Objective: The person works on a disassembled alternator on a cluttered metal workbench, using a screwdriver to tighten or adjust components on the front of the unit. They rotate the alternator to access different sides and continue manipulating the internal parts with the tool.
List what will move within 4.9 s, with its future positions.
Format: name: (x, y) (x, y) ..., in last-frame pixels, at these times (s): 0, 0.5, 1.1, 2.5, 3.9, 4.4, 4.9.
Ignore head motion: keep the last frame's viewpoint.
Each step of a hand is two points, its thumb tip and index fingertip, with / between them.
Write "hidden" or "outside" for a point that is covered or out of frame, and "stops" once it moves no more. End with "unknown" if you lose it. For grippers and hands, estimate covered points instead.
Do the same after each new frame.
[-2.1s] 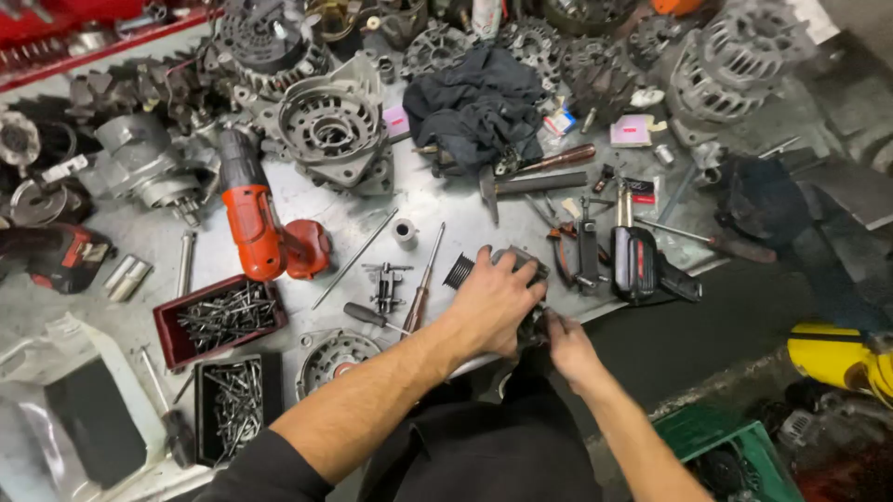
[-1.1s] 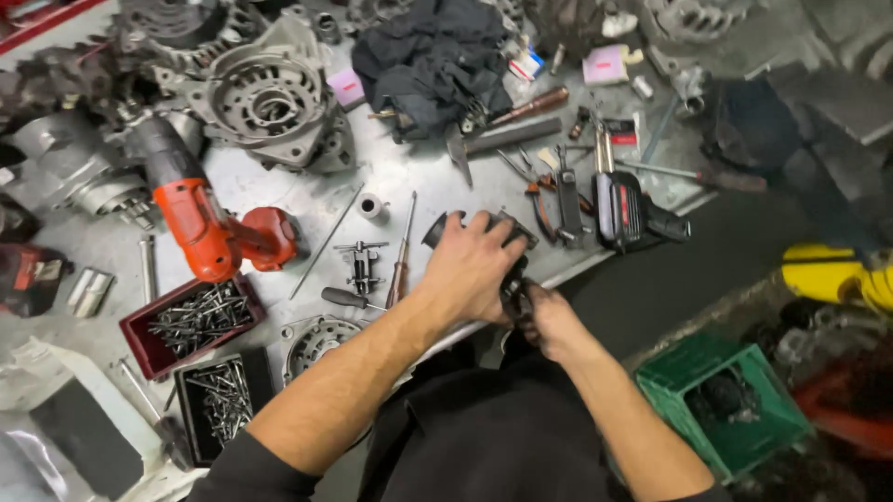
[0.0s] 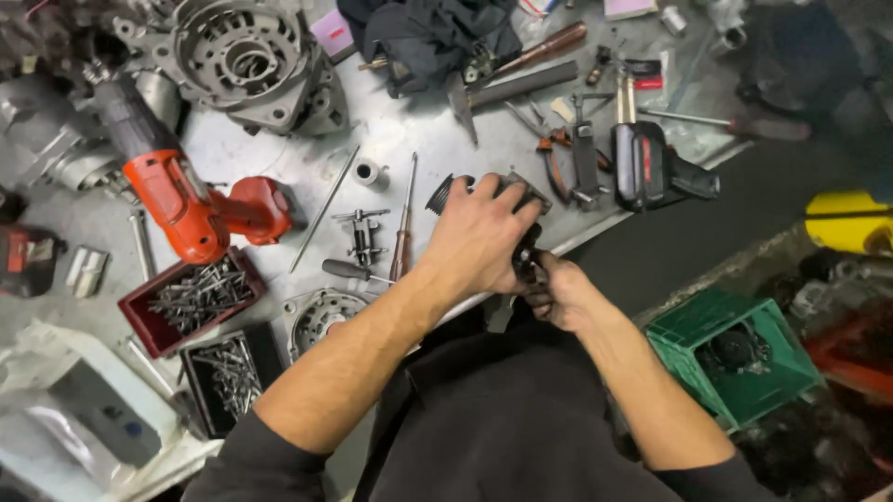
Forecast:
left hand: (519, 280)/(528, 211) (513, 287)/(532, 206) (502, 274)/(526, 208) (501, 276)/(537, 212) (511, 222)/(515, 210) (551, 223)/(532, 189) (530, 260)/(518, 195)

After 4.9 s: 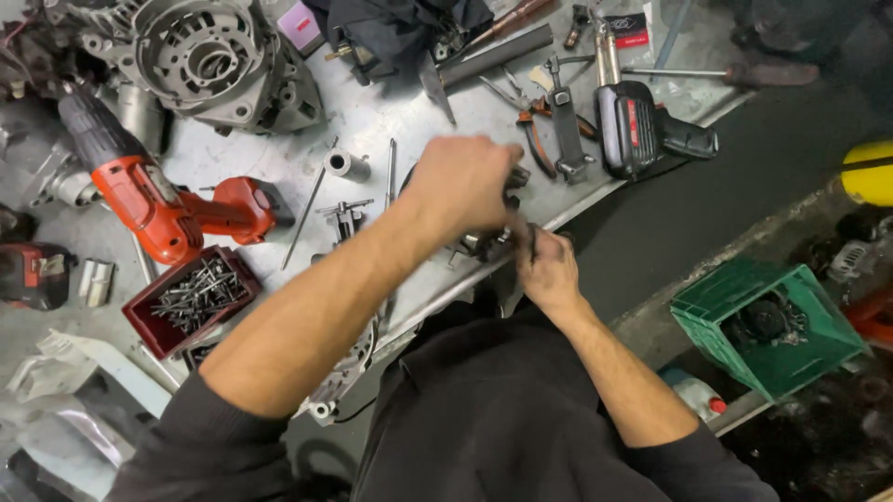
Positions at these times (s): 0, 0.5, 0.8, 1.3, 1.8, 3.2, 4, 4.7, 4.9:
brown strip of sandpaper: (519, 244) (515, 247) (516, 247) (517, 246) (516, 252) (520, 250) (525, 249) (593, 229) (544, 195)
left hand: (515, 237)/(500, 171) (499, 200)/(504, 184) (510, 226)/(528, 186) (486, 247)/(489, 195) (471, 232)/(487, 201) (476, 226)/(487, 193) (477, 275)/(501, 193) (501, 242)/(505, 184) (514, 236)/(513, 153)
right hand: (522, 233)/(523, 238) (520, 228)/(520, 242) (522, 235)/(521, 240) (518, 239)/(519, 234) (524, 228)/(515, 249) (525, 241)/(522, 230) (523, 231)/(526, 247) (580, 216)/(583, 216) (522, 189)/(535, 180)

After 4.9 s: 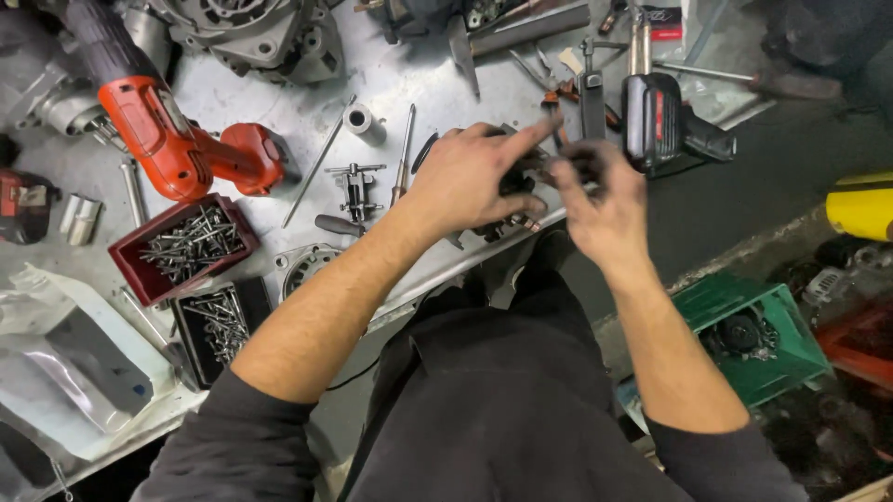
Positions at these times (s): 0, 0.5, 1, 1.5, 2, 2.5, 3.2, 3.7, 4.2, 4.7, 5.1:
brown strip of sandpaper: (575, 170) (535, 194) (536, 189) (536, 196) (567, 227) (538, 300) (540, 223) (527, 222) (535, 216) (537, 212) (550, 206)
left hand: (539, 210)/(550, 121) (514, 190)/(520, 170) (509, 186)/(515, 168) (515, 192)/(515, 178) (534, 214)/(538, 203) (527, 309)/(525, 287) (532, 234)/(538, 232) (530, 236)/(526, 230) (539, 227)/(532, 221) (536, 216)/(533, 211) (546, 217)/(550, 225)
right hand: (554, 161)/(566, 155) (533, 224)/(532, 220) (523, 229)/(531, 218) (529, 234)/(529, 224) (590, 218)/(575, 213) (533, 329)/(543, 272) (539, 212)/(541, 203) (539, 208)/(542, 208) (540, 197)/(543, 194) (539, 205)/(542, 202) (552, 192)/(560, 189)

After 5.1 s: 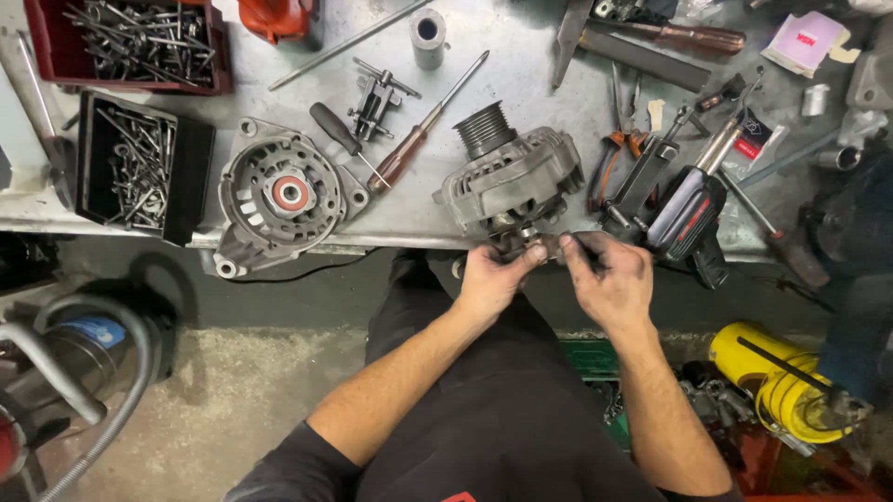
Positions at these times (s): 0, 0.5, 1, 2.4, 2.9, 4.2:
grey alternator with black pulley: (512, 181) (511, 182) (514, 182) (514, 180) (515, 178) (543, 180)
left hand: (540, 252)/(537, 259) (544, 253)/(544, 254) (543, 254)/(543, 244) (551, 243)/(545, 238) (547, 250)/(551, 246) (546, 256)/(559, 176)
right hand: (567, 240)/(574, 241) (567, 247)/(570, 245) (554, 258)/(557, 254) (547, 263)/(562, 236) (561, 256)/(564, 227) (563, 237)/(552, 248)

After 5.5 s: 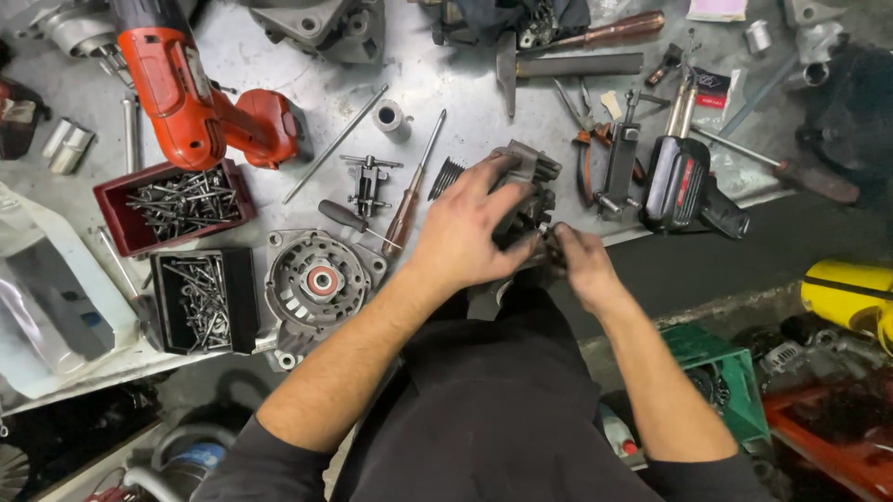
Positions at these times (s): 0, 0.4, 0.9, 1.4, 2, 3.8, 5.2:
grey alternator with black pulley: (497, 204) (498, 201) (511, 200) (502, 205) (505, 195) (497, 199) (515, 192)
brown strip of sandpaper: (553, 244) (551, 250) (543, 257) (548, 245) (556, 220) hidden (558, 235)
left hand: (530, 244)/(526, 190) (536, 237)/(530, 183) (506, 213)/(488, 141) (471, 150)/(467, 150) (465, 158)/(454, 160) (430, 164)/(422, 128) (489, 131)/(470, 140)
right hand: (560, 228)/(544, 242) (558, 235)/(543, 248) (548, 236)/(556, 261) (558, 232)/(544, 239) (567, 207)/(550, 208) (546, 195)/(549, 176) (558, 234)/(562, 229)

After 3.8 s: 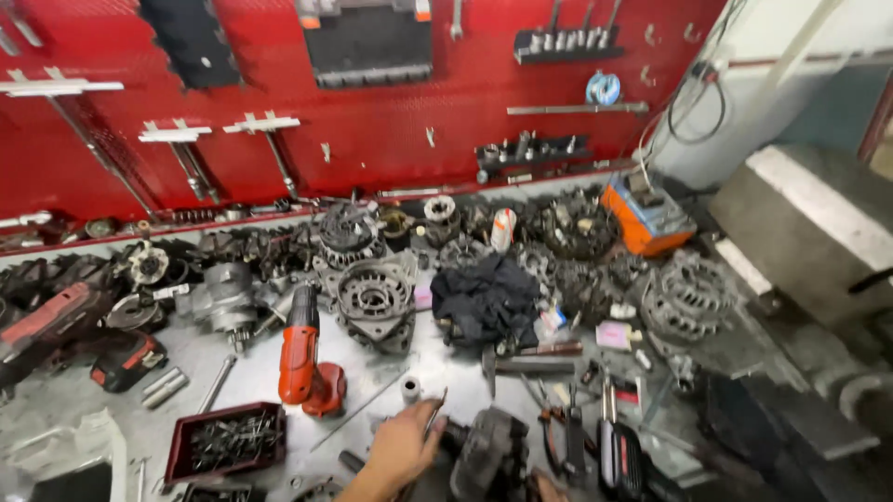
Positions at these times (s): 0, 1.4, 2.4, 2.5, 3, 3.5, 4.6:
grey alternator with black pulley: (488, 456) (502, 453) (499, 470) (500, 472) (497, 464) (497, 473) (491, 472)
brown strip of sandpaper: hidden (541, 497) outside outside outside outside outside
left hand: (441, 422)/(437, 401) (481, 404)/(469, 413) (477, 417)/(471, 423) (479, 413)/(470, 419) (476, 407)/(467, 416) (463, 441)/(439, 461) (461, 426)/(450, 435)
right hand: (538, 491)/(538, 471) (540, 493)/(544, 493) outside outside outside (555, 494)/outside outside

